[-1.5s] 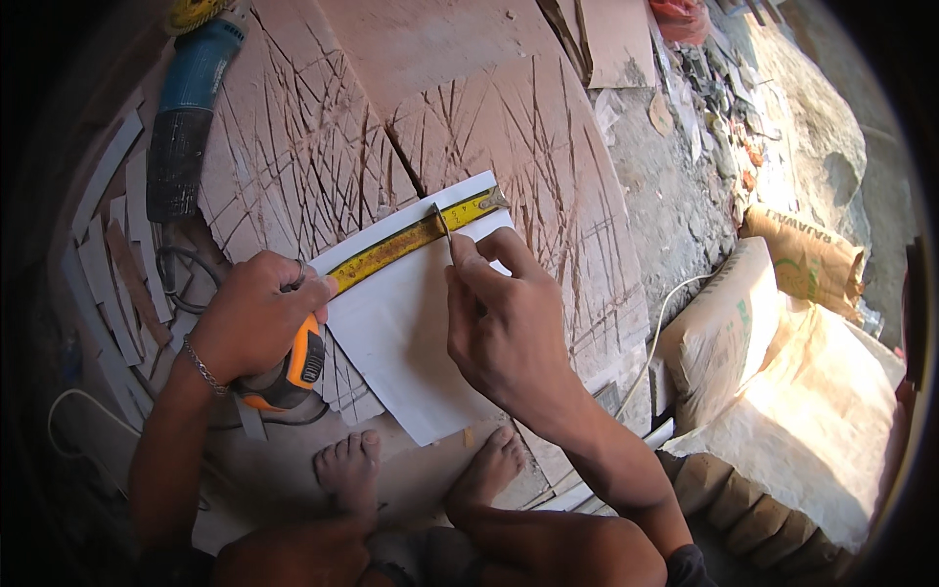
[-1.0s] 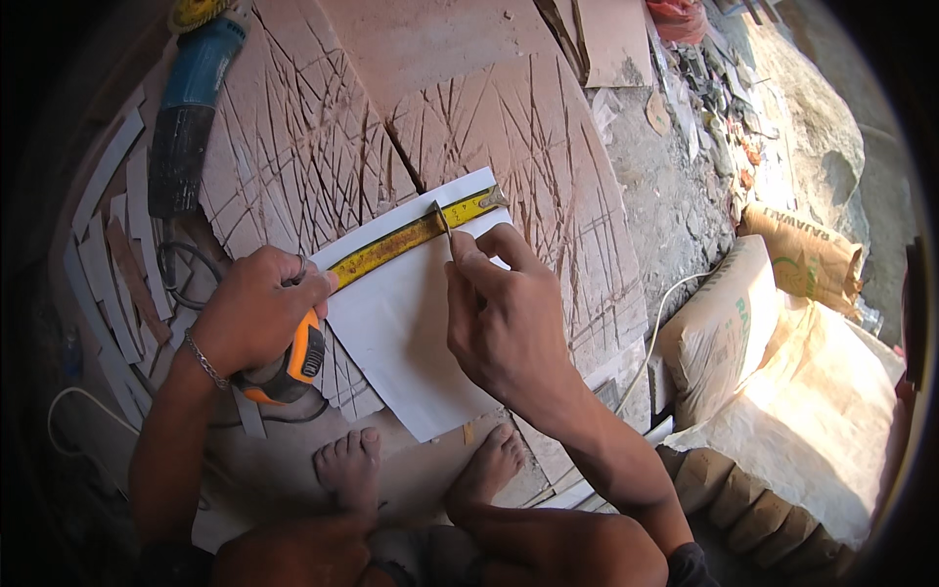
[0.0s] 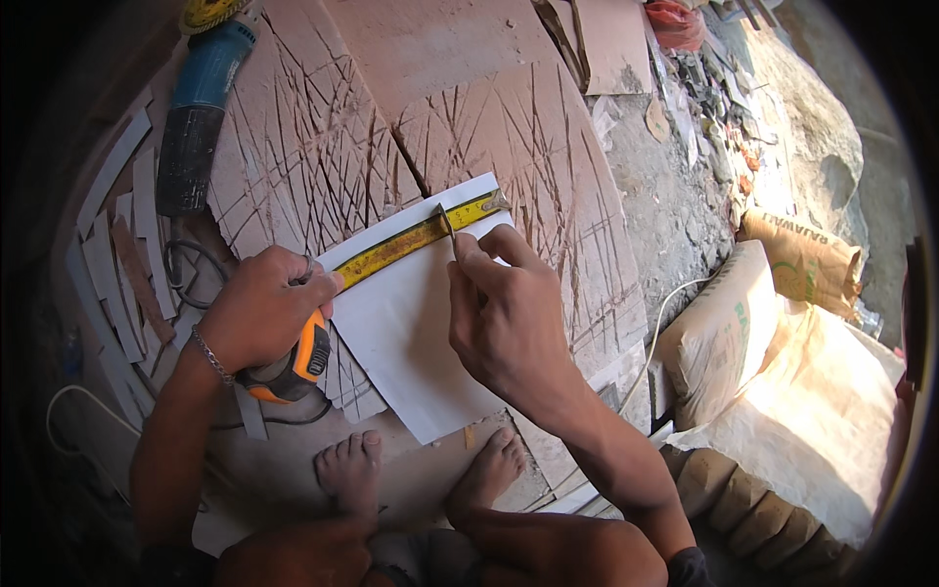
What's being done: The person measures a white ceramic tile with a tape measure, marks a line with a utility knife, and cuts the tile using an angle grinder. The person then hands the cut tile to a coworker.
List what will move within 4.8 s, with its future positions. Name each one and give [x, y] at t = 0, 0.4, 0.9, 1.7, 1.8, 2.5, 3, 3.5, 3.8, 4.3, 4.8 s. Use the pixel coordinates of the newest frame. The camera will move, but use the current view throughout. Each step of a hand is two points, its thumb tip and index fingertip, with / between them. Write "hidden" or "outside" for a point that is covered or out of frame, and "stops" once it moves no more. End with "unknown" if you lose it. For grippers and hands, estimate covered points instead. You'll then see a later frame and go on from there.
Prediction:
orange and black tape measure: [295, 361] [293, 359] [324, 426] [373, 517] [370, 510] [252, 440] [196, 392] stops
flat metal scoring blade: [450, 232] [450, 232] [610, 280] [443, 456] [438, 464] [505, 412] [494, 432] [481, 456] [518, 448] [517, 394] [495, 416]
long narrow white tile strip: [251, 414] [251, 414] [251, 414] [251, 414] [251, 414] [251, 414] [207, 452] outside [487, 520] [601, 427] [698, 361]
left hand: [331, 279]/[311, 315] [333, 279]/[315, 315] [363, 356]/[347, 383] [415, 500]/[420, 462] [405, 480]/[405, 448] [215, 361]/[192, 331] [263, 365]/[228, 346] [292, 458]/[295, 433] [473, 422]/[447, 392] [454, 317]/[437, 322] [419, 244]/[392, 210]
right hand: [461, 264]/[456, 243] [459, 265]/[458, 243] [582, 272]/[587, 247] [424, 492]/[427, 484] [423, 500]/[416, 487] [478, 438]/[482, 419] [469, 453]/[477, 434] [449, 494]/[457, 461] [482, 483]/[486, 449] [493, 416]/[515, 371] [481, 416]/[507, 370]

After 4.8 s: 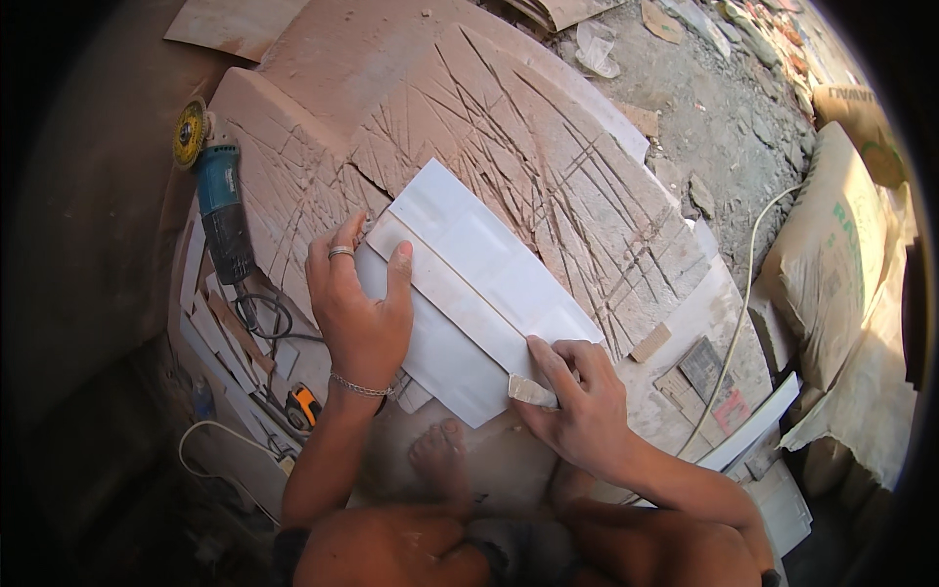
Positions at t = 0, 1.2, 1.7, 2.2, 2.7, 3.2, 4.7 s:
flat metal scoring blade: [534, 393] [544, 387] [537, 388] [541, 386] [592, 401] [580, 396] [579, 395]
long narrow white tile strip: [452, 298] [464, 300] [464, 301] [463, 301] [470, 306] [469, 303] [479, 308]
left hand: [402, 246]/[373, 225] [409, 223]/[380, 201] [408, 220]/[384, 198] [405, 220]/[384, 199] [402, 220]/[383, 201] [399, 220]/[381, 201] [416, 239]/[379, 208]
right hand: [525, 396]/[536, 344] [528, 392]/[547, 347] [524, 386]/[546, 349] [526, 392]/[549, 349] [535, 399]/[566, 370] [535, 395]/[563, 367] [538, 394]/[563, 363]

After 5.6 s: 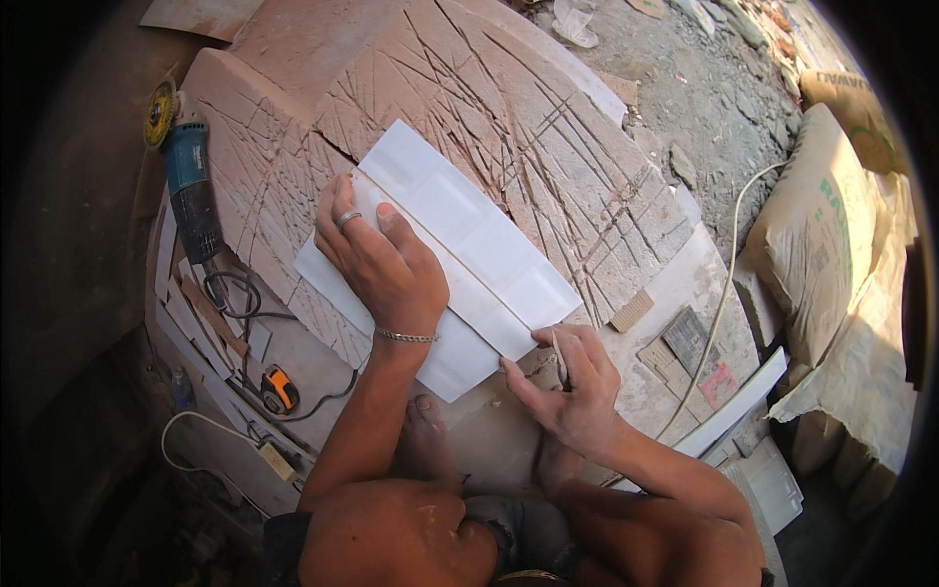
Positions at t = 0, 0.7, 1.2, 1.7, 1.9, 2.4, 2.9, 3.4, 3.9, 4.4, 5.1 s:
flat metal scoring blade: [560, 361] [560, 363] [563, 357] [559, 354] [566, 356] [568, 360] [567, 363] [553, 360] [559, 360] [528, 329] [501, 301]
long narrow white tile strip: [446, 273] [452, 273] [460, 283] [460, 284] [461, 284] [461, 287] [460, 281] [458, 284] [462, 286] [461, 287] [464, 279]
right hand: [517, 364]/[542, 332] [515, 366]/[541, 336] [516, 362]/[542, 330] [512, 362]/[540, 330] [521, 364]/[548, 332] [570, 378]/[580, 364] [573, 382]/[573, 359] [562, 382]/[559, 360] [564, 380]/[561, 355] [543, 353]/[540, 336] [521, 333]/[516, 316]

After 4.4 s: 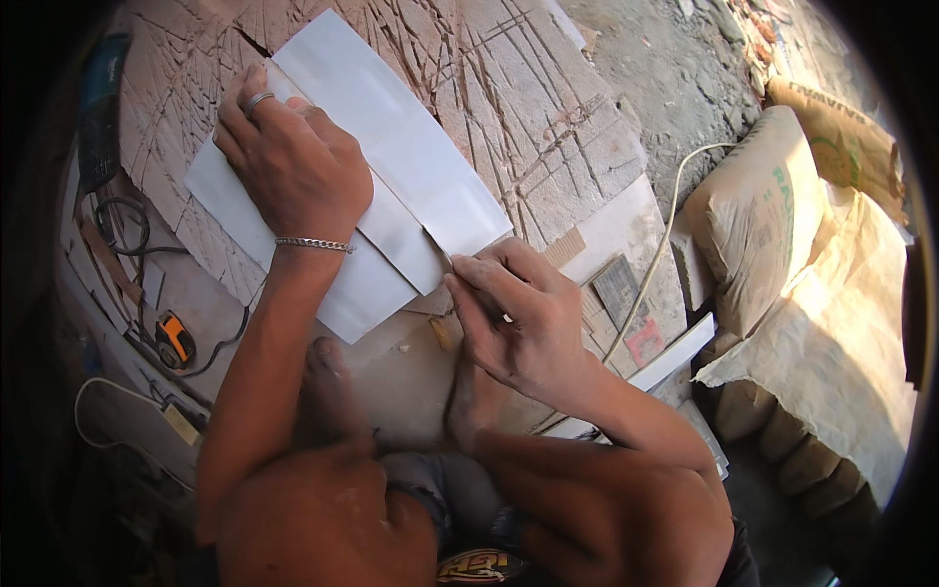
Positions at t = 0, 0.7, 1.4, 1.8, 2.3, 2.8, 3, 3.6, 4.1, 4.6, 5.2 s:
flat metal scoring blade: [446, 257] [417, 221] [404, 204] [406, 210] [441, 207] [411, 215] [401, 203] [376, 185] [380, 173] [349, 137] [331, 124]
left hand: [301, 102]/[269, 66] [304, 104]/[276, 68] [296, 105]/[269, 65] [297, 109]/[269, 67] [290, 109]/[267, 69] [289, 112]/[264, 71] [288, 112]/[266, 70] [286, 117]/[263, 72] [291, 113]/[268, 67] [294, 114]/[269, 69] [303, 114]/[272, 75]
right hand: [463, 287]/[461, 265] [438, 260]/[433, 239] [421, 230]/[417, 221] [419, 243]/[409, 200] [500, 274]/[470, 200] [469, 285]/[436, 223] [457, 272]/[421, 210] [429, 246]/[396, 191] [418, 223]/[395, 177] [404, 187]/[376, 146] [382, 165]/[355, 130]

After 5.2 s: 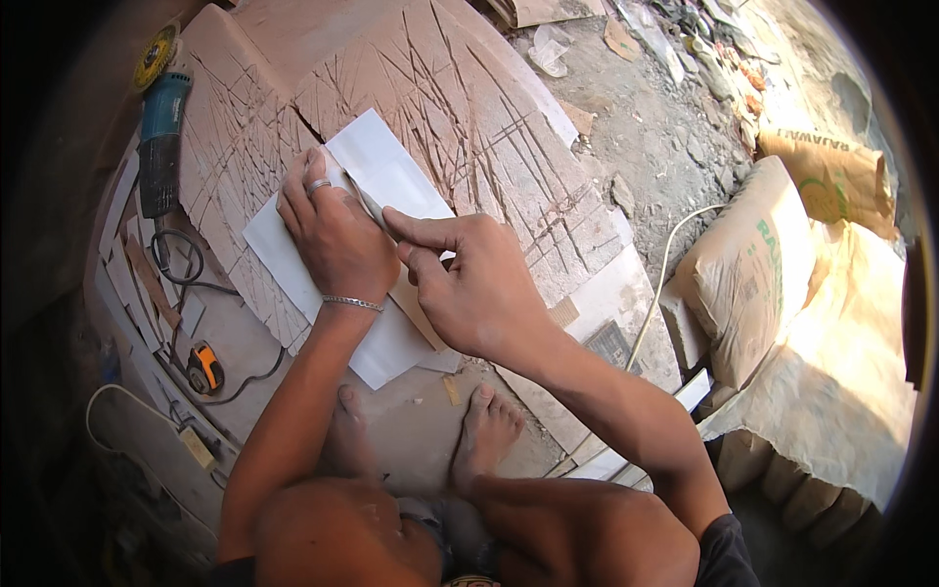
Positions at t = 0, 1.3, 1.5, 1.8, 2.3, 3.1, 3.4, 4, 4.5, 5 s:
flat metal scoring blade: [373, 208] [351, 192] [337, 180] [335, 174] [350, 188] [478, 167] [500, 251] [428, 303] [554, 176] [572, 174]
long narrow white tile strip: [399, 280] hidden hidden hidden hidden [390, 268] [380, 266] [385, 275] [498, 135] [506, 120]
left hand: [346, 192]/[322, 155] [356, 188]/[320, 154] [351, 186]/[316, 152] [342, 188]/[313, 150] [354, 187]/[316, 151] [339, 189]/[318, 149] [334, 191]/[312, 155] [331, 230]/[298, 193] [419, 257]/[417, 180] [486, 386]/[521, 318]
right hand: [410, 246]/[390, 214] [381, 226]/[367, 200] [371, 219]/[354, 193] [364, 214]/[346, 190] [369, 212]/[357, 193] [510, 233]/[485, 220] [491, 321]/[509, 299] [441, 363]/[462, 320] [540, 227]/[569, 196] [556, 207]/[586, 178]

